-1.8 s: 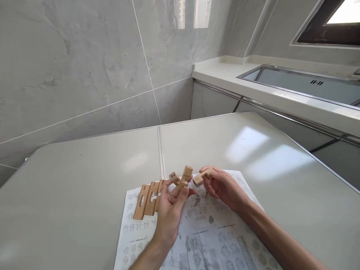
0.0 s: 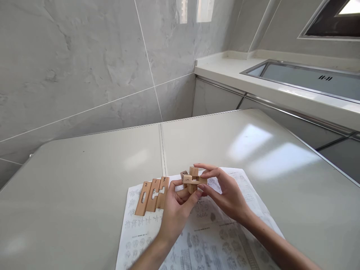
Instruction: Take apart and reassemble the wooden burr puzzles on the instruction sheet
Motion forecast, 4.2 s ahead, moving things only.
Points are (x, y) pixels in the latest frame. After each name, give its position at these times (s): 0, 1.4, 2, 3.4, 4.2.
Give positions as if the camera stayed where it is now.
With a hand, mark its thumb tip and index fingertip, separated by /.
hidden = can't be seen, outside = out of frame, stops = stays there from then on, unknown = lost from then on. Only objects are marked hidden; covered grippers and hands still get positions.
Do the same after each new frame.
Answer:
light wooden stick burr puzzle: (192, 180) (195, 177) (196, 178) (202, 183) (209, 185)
left hand: (202, 188)/(192, 183) (196, 187)/(188, 180) (199, 189)/(189, 180) (209, 195)/(196, 188) (208, 195)/(191, 175)
right hand: (201, 185)/(203, 180) (206, 178)/(210, 176) (204, 177)/(204, 173) (203, 188)/(201, 175) (211, 177)/(209, 172)

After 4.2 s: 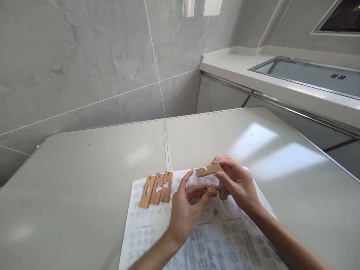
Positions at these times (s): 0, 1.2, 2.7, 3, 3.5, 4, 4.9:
light wooden stick burr puzzle: (213, 180) (195, 170) (197, 173) (198, 173) (201, 176) stops
left hand: (212, 190)/(195, 170) (192, 177)/(189, 172) (196, 182)/(194, 174) (196, 183)/(199, 181) (202, 188)/(204, 184) (206, 189)/(203, 187) (199, 184)/(196, 185)
right hand: (216, 172)/(213, 167) (213, 180)/(207, 171) (207, 179)/(201, 175) (208, 182)/(201, 177) (205, 185)/(199, 180) (204, 189)/(195, 188) (204, 183)/(208, 182)

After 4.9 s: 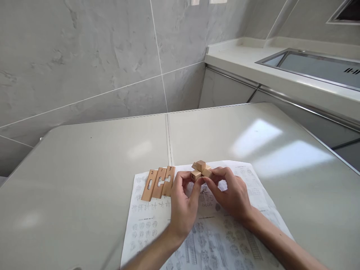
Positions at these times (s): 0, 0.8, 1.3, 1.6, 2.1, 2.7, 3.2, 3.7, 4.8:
light wooden stick burr puzzle: (201, 170) (204, 170) (202, 174) (208, 168) (226, 156) (235, 159) (236, 160) (237, 166) (237, 166)
flat wooden piece with C-shaped notch: (159, 183) (159, 183) (159, 183) (159, 183) (159, 183) (159, 183) (159, 183) (159, 183) (160, 219)
flat notched wooden piece marked 2: (169, 181) (169, 181) (169, 181) (169, 181) (169, 181) (169, 181) (169, 181) (169, 181) (173, 194)
left hand: (201, 179)/(198, 179) (213, 186)/(202, 170) (207, 183)/(205, 171) (207, 183)/(196, 164) (205, 184)/(201, 175) (206, 186)/(205, 181) (207, 189)/(205, 183) (207, 191)/(210, 189) (172, 217)/(174, 190)
right hand: (206, 177)/(211, 176) (213, 167)/(209, 172) (210, 170)/(206, 180) (217, 162)/(215, 173) (234, 157)/(237, 159) (243, 160)/(245, 161) (247, 167)/(248, 163) (246, 191)/(240, 183) (210, 238)/(204, 240)

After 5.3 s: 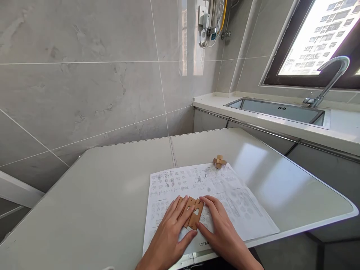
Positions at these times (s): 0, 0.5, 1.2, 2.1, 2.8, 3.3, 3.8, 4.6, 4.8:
flat wooden piece with oval slot: (181, 206) (178, 212) (178, 211) (178, 206) (181, 209) (180, 203) (190, 215) (186, 218) (188, 218)
flat notched wooden piece marked 2: (196, 214) (197, 215) (205, 209) (186, 221) (190, 223) (188, 215) (187, 213) stops
left hand: (194, 231)/(195, 204) (180, 216)/(177, 212) (176, 215)/(178, 214) (173, 217)/(177, 210) (175, 221)/(182, 207) (172, 219)/(177, 203) (182, 227)/(190, 214) (181, 229)/(185, 219) (182, 231)/(186, 220)
right hand: (202, 220)/(200, 199) (199, 226)/(199, 200) (208, 223)/(203, 202) (191, 224)/(186, 221) (193, 223)/(190, 223) (195, 222)/(189, 214) (192, 224)/(192, 223) (191, 225)/(190, 227) (192, 222)/(191, 221)

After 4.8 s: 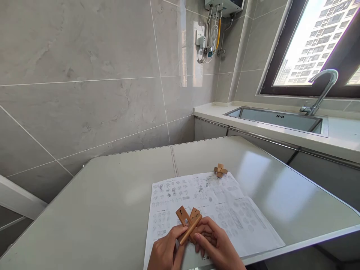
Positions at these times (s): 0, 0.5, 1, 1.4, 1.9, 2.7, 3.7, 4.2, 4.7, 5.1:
flat wooden piece with oval slot: (191, 229) (195, 230) (199, 247) (199, 247) (171, 230) (172, 229) (176, 233) (179, 233) (182, 237) (186, 232)
flat wooden piece with C-shaped notch: (194, 215) (194, 215) (194, 215) (194, 215) (194, 215) (195, 224) (199, 232) (194, 236) (191, 239) (192, 235)
flat notched wooden piece marked 2: (187, 223) (190, 227) (193, 253) (192, 254) (181, 232) (180, 232) (184, 239) (185, 241) (190, 242) (192, 237)
left hand: (185, 242)/(188, 231) (181, 234)/(175, 220) (186, 249)/(187, 243) (184, 253)/(191, 246) (173, 233)/(175, 229) (171, 225)/(174, 230) (171, 227)/(169, 218) (174, 230)/(172, 219) (177, 234)/(176, 221) (179, 224)/(180, 216)
right hand: (195, 233)/(194, 232) (204, 223)/(198, 229) (202, 226)/(196, 236) (201, 226)/(195, 234) (199, 229)/(197, 224) (195, 237)/(198, 212) (200, 260)/(192, 222) (194, 269)/(190, 227) outside/(190, 233) (196, 260)/(192, 228)

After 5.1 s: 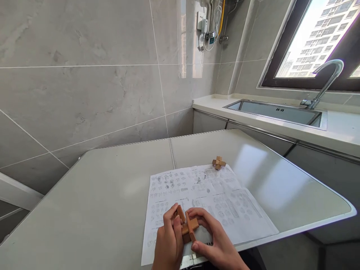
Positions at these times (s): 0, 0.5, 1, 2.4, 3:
flat wooden piece with oval slot: (183, 222) (184, 227) (185, 232) (228, 187) (230, 177)
flat wooden piece with C-shaped notch: (190, 227) (189, 227) (189, 231) (227, 188) (230, 178)
flat notched wooden piece marked 2: (189, 227) (189, 225) (189, 227) (228, 187) (230, 177)
left hand: (176, 214)/(177, 206) (177, 212)/(183, 216) (178, 211)/(181, 217) (189, 220)/(189, 208) (193, 226)/(192, 212)
right hand: (192, 248)/(189, 218) (191, 242)/(188, 215) (189, 247)/(187, 219) (225, 192)/(232, 182) (226, 180)/(236, 172)

